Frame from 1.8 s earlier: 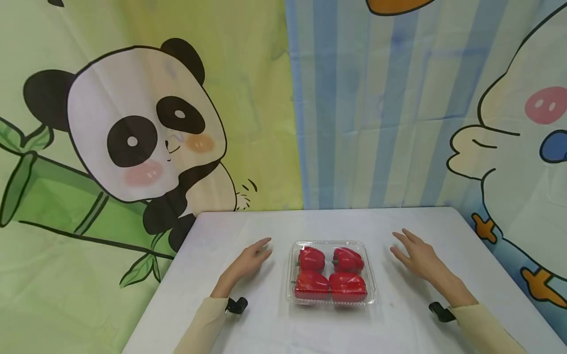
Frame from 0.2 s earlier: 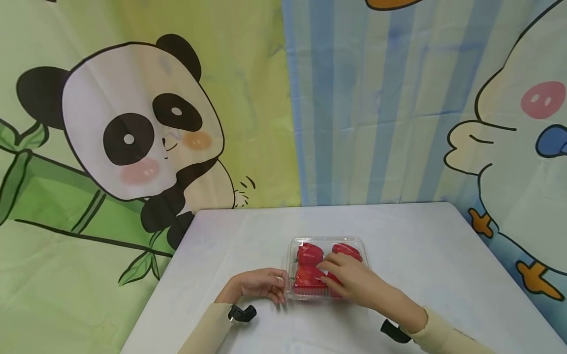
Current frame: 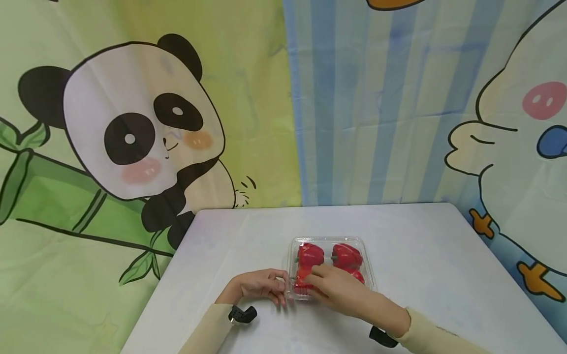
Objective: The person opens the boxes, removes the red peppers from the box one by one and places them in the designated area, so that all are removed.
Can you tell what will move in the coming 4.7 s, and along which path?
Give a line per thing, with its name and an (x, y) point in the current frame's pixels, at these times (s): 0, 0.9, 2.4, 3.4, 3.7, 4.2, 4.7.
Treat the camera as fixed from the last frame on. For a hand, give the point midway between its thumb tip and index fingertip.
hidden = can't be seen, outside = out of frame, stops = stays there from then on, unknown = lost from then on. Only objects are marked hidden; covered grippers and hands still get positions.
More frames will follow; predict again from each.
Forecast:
left hand: (284, 291) (286, 292) (289, 292) (283, 291) (286, 281) (288, 266) (289, 256)
right hand: (305, 294) (286, 296) (287, 300) (289, 296) (296, 297) (322, 296) (358, 289)

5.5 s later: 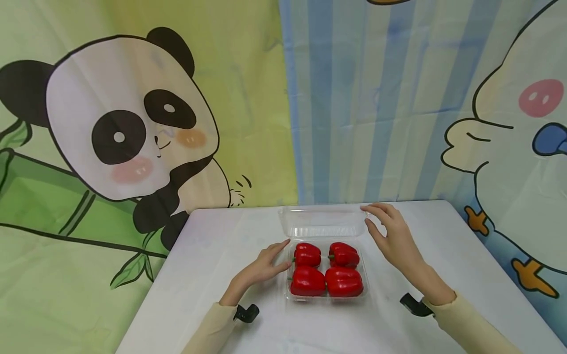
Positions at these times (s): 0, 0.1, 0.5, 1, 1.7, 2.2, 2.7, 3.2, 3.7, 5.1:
right hand: (363, 218) (362, 209) (357, 199) (353, 211) (353, 218) (352, 218) (351, 217) (343, 221) (328, 230) (307, 262)

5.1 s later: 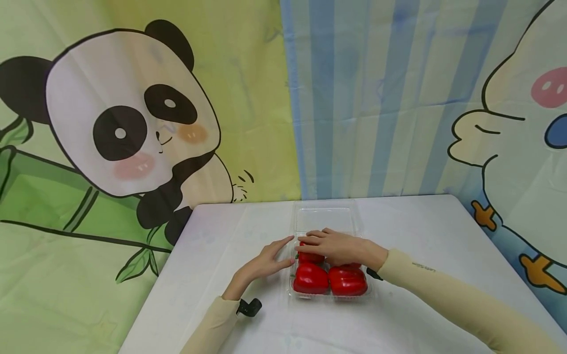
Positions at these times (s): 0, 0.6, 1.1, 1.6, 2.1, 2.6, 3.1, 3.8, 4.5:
red bell pepper: (311, 253) (310, 252) (311, 252) (311, 251) (312, 250) (315, 246) (323, 237) (348, 222) (377, 218)

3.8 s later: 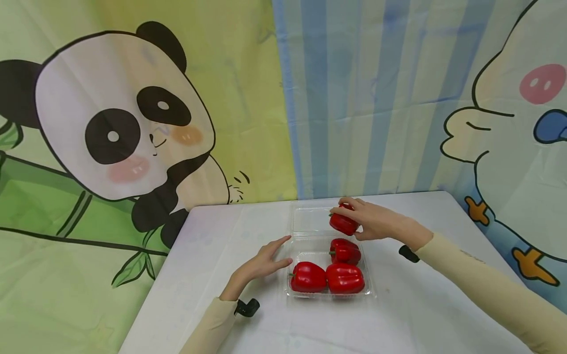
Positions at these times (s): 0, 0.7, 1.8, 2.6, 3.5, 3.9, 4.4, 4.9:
red bell pepper: (344, 220) (372, 216) (374, 224) stops
right hand: (342, 227) (370, 218) (369, 226) (367, 225) (359, 223) (348, 227) (336, 238) (327, 250)

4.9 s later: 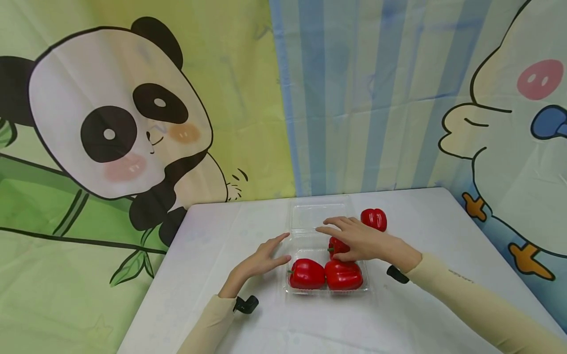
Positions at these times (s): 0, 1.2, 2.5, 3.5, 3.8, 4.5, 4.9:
red bell pepper: (307, 274) (307, 274) (307, 274) (306, 271) (306, 271) (309, 266) (312, 258)
right hand: (326, 247) (306, 282) (303, 283) (303, 281) (303, 281) (302, 274) (307, 267)

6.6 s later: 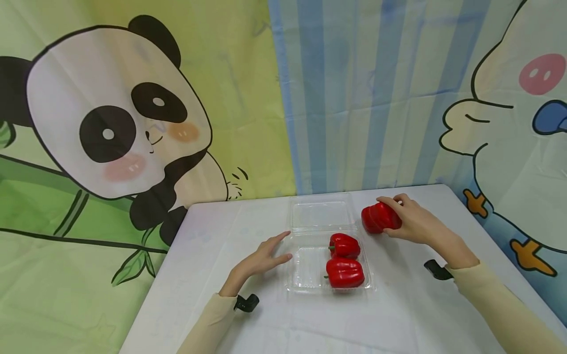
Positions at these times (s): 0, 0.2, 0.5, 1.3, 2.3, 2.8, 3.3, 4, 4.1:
red bell pepper: (386, 215) (393, 214) (400, 212) (401, 218) stops
right hand: (382, 219) (388, 216) (396, 215) (397, 218) (395, 218) (395, 218) (391, 216) (366, 230) (362, 235)

